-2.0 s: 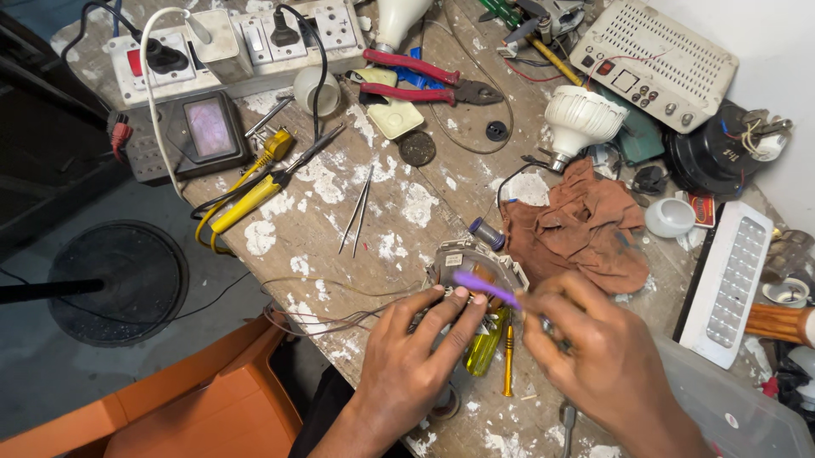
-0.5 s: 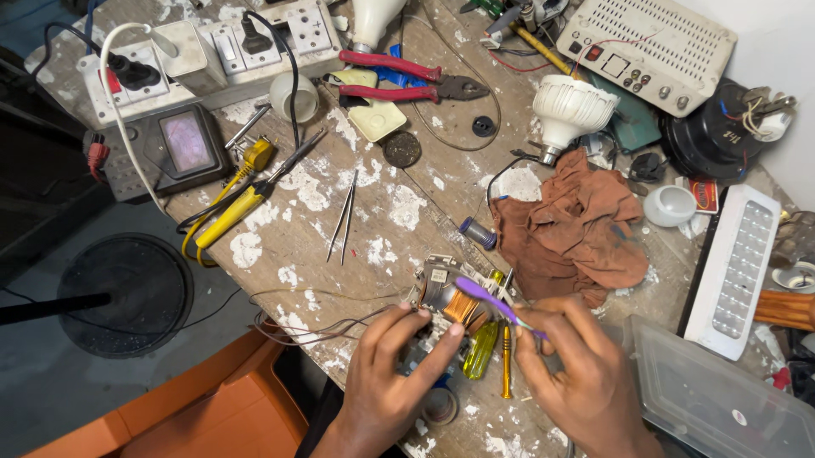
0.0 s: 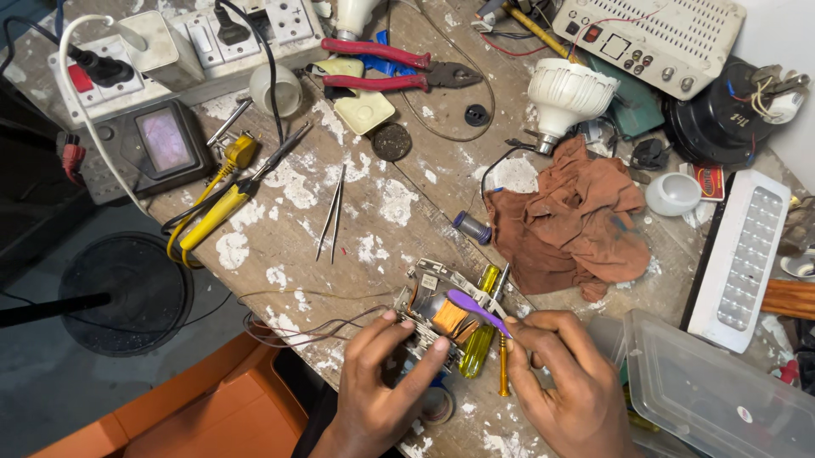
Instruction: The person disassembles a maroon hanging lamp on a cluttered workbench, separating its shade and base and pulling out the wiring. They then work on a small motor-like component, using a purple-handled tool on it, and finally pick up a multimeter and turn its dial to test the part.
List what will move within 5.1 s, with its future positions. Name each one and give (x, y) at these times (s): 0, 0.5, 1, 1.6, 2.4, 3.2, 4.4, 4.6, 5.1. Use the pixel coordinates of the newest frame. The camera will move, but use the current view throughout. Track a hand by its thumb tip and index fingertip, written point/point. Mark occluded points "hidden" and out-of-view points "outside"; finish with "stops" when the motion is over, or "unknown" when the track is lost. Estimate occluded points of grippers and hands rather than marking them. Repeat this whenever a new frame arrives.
purple toothbrush: (494, 321) (490, 313) (480, 332) (481, 307) (496, 282) (498, 285) (510, 291) (513, 287) (519, 297)
small electric motor with wires: (444, 314) (436, 311) (433, 323) (435, 308) (446, 289) (439, 270) (446, 258) (445, 254) (453, 253)
left hand: (429, 370)/(440, 343) (439, 350)/(409, 276) (433, 369)/(411, 316) (448, 373)/(408, 294) (460, 333)/(418, 281) (456, 304)/(410, 269) (467, 285)/(412, 258) (473, 283)/(415, 255) (480, 281)/(424, 256)
right hand: (513, 350)/(512, 325) (509, 344)/(510, 321) (502, 360)/(504, 340) (505, 343)/(504, 316) (516, 320)/(517, 294) (513, 323)/(516, 298) (520, 311)/(525, 296) (523, 314)/(530, 299) (529, 318)/(534, 304)

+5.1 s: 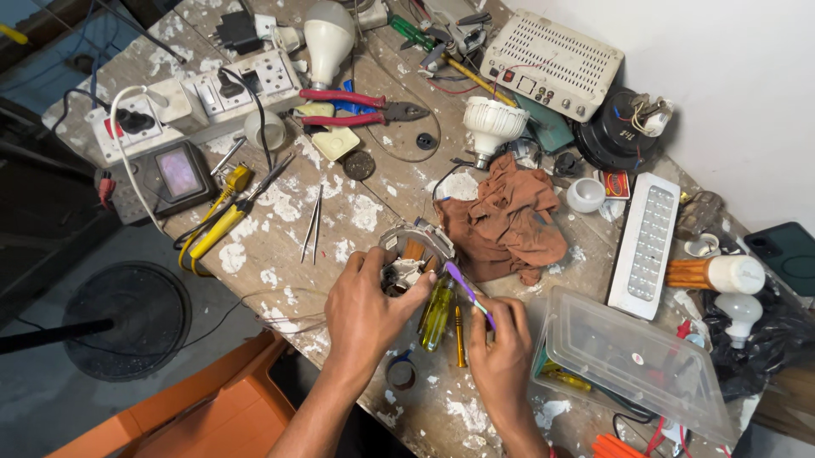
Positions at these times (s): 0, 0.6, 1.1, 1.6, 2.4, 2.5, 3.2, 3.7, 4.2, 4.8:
purple toothbrush: (469, 293) (468, 284) (466, 273) (444, 260) (456, 291) (455, 291) (451, 284) (455, 286) (465, 296) (474, 293)
small electric motor with wires: (410, 258) (415, 262) (403, 259) (404, 265) (402, 266) (405, 268) (405, 276) (400, 278) (408, 278) (420, 289)
left hand: (431, 278)/(389, 262) (433, 283)/(389, 265) (420, 271)/(376, 263) (423, 280)/(379, 272) (417, 285)/(378, 262) (421, 293)/(382, 265) (424, 302)/(384, 273) (421, 303)/(380, 275) (426, 301)/(387, 276) (437, 319)/(405, 282)
right hand: (478, 309)/(480, 297) (480, 305)/(481, 292) (480, 294)/(480, 279) (458, 281)/(459, 268) (465, 308)/(468, 296) (463, 311)/(468, 299) (464, 308)/(467, 296) (467, 310)/(471, 296) (474, 319)/(476, 307) (483, 316)/(487, 305)

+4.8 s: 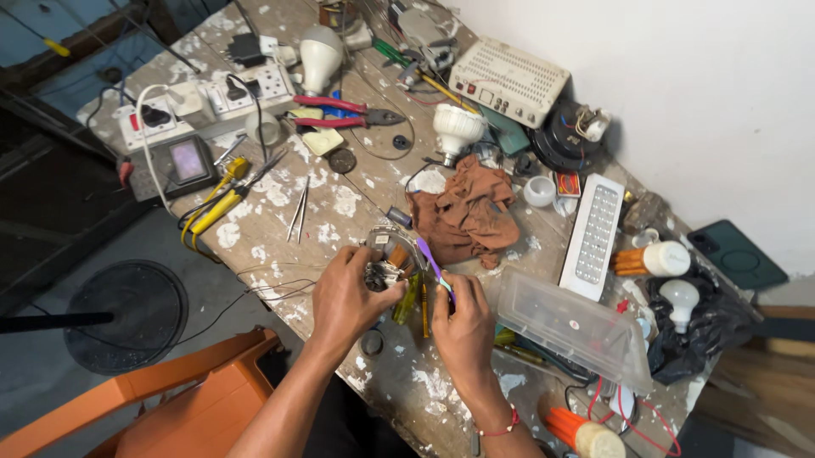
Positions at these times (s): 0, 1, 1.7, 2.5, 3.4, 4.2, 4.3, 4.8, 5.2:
purple toothbrush: (434, 266) (426, 262) (431, 263) (414, 256) (432, 270) (412, 263) (422, 269) (431, 258) (426, 291)
small electric motor with wires: (388, 263) (377, 266) (392, 276) (391, 281) (398, 284) (395, 288) (396, 284) (402, 281) (375, 282)
left hand: (402, 288)/(376, 258) (381, 293)/(347, 242) (385, 308)/(367, 248) (385, 322)/(375, 256) (387, 326)/(374, 252) (385, 328)/(369, 264) (385, 327)/(367, 262) (390, 326)/(371, 260) (368, 325)/(344, 263)
right hand: (442, 286)/(444, 277) (437, 280)/(440, 267) (447, 279)/(445, 268) (430, 271)/(432, 265) (450, 289)/(449, 278) (428, 283)/(426, 271) (440, 293)/(437, 278) (444, 284)/(445, 272) (438, 312)/(441, 300)

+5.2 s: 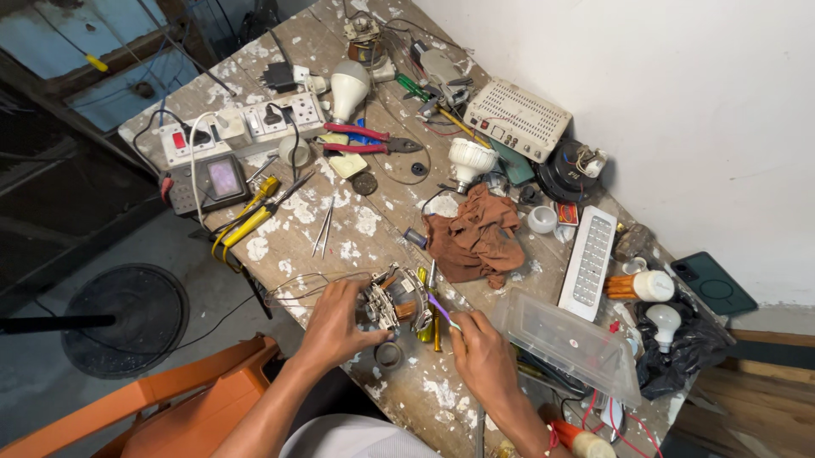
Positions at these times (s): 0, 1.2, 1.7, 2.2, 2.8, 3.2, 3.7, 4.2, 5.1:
purple toothbrush: (442, 310) (391, 284) (394, 287) (408, 281) (405, 282) (411, 287) (410, 272) (398, 286) (397, 284)
small electric motor with wires: (395, 300) (371, 295) (375, 291) (385, 287) (381, 288) (382, 290) (379, 288) (375, 291) (379, 296)
left hand: (388, 339)/(366, 281) (373, 330)/(353, 260) (380, 327)/(359, 258) (390, 320)/(372, 253) (394, 321)/(362, 258) (397, 321)/(365, 256) (399, 318)/(362, 248) (399, 318)/(363, 247) (399, 328)/(364, 255)
right hand: (453, 330)/(455, 318) (403, 304)/(403, 292) (409, 300)/(409, 288) (420, 295)/(422, 285) (417, 296)/(418, 287) (420, 298)/(422, 289) (420, 288)/(422, 282) (417, 295)/(416, 286) (420, 292)/(415, 281)

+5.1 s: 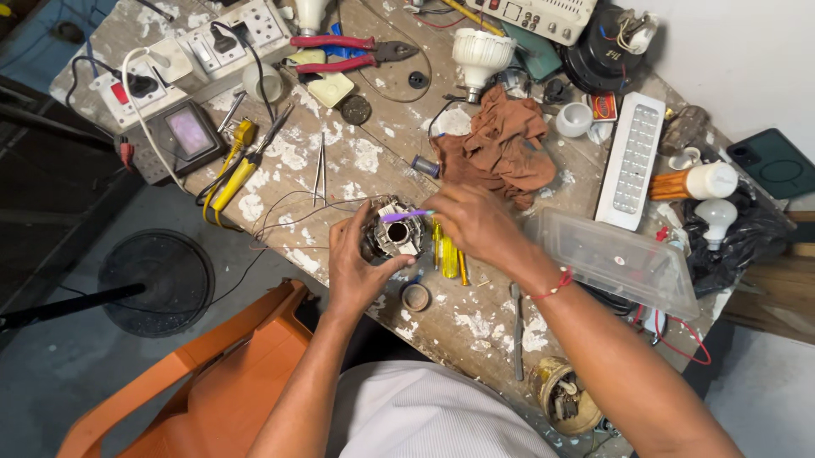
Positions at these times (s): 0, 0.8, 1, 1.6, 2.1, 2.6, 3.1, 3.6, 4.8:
purple toothbrush: (411, 214) (427, 199) (416, 221) (413, 205) (414, 214) (412, 218) (415, 229) (403, 221) (419, 259)
left hand: (421, 262)/(369, 188) (424, 257)/(369, 181) (425, 257)/(369, 181) (421, 259)/(371, 185) (417, 261)/(377, 192) (408, 267)/(376, 200) (404, 265)/(365, 199) (408, 261)/(370, 203) (414, 264)/(374, 211)
right hand: (439, 219)/(432, 208) (442, 207)/(439, 198) (438, 220)/(434, 212) (433, 217)/(430, 208) (433, 227)/(429, 215) (430, 232)/(428, 221) (430, 248)/(429, 236) (421, 247)/(420, 230) (435, 282)/(434, 271)

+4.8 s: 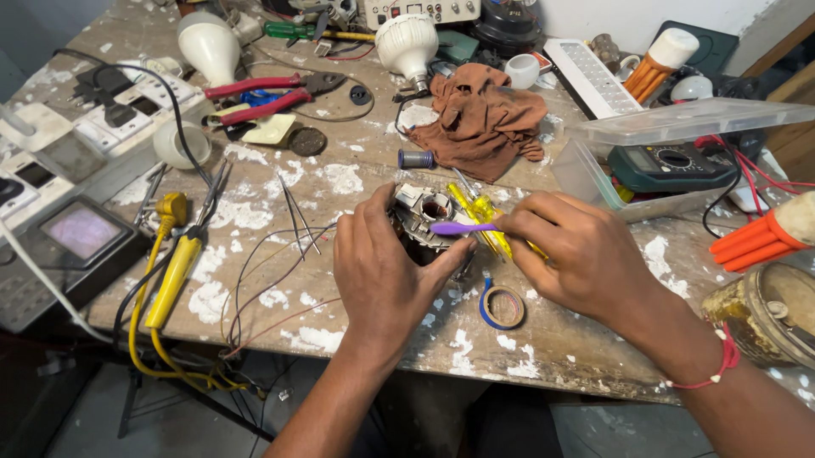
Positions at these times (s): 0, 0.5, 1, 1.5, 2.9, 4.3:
purple toothbrush: (474, 228) (471, 222) (469, 222) (473, 220) (474, 244) (469, 255)
left hand: (469, 242)/(387, 184) (464, 247)/(388, 188) (462, 243)/(391, 186) (476, 248)/(396, 185) (467, 257)/(388, 180) (416, 250)/(392, 191)
right hand: (510, 245)/(501, 226) (509, 228)/(497, 211) (510, 224)/(493, 208) (514, 232)/(501, 213) (504, 280)/(496, 256) (504, 285)/(490, 255)

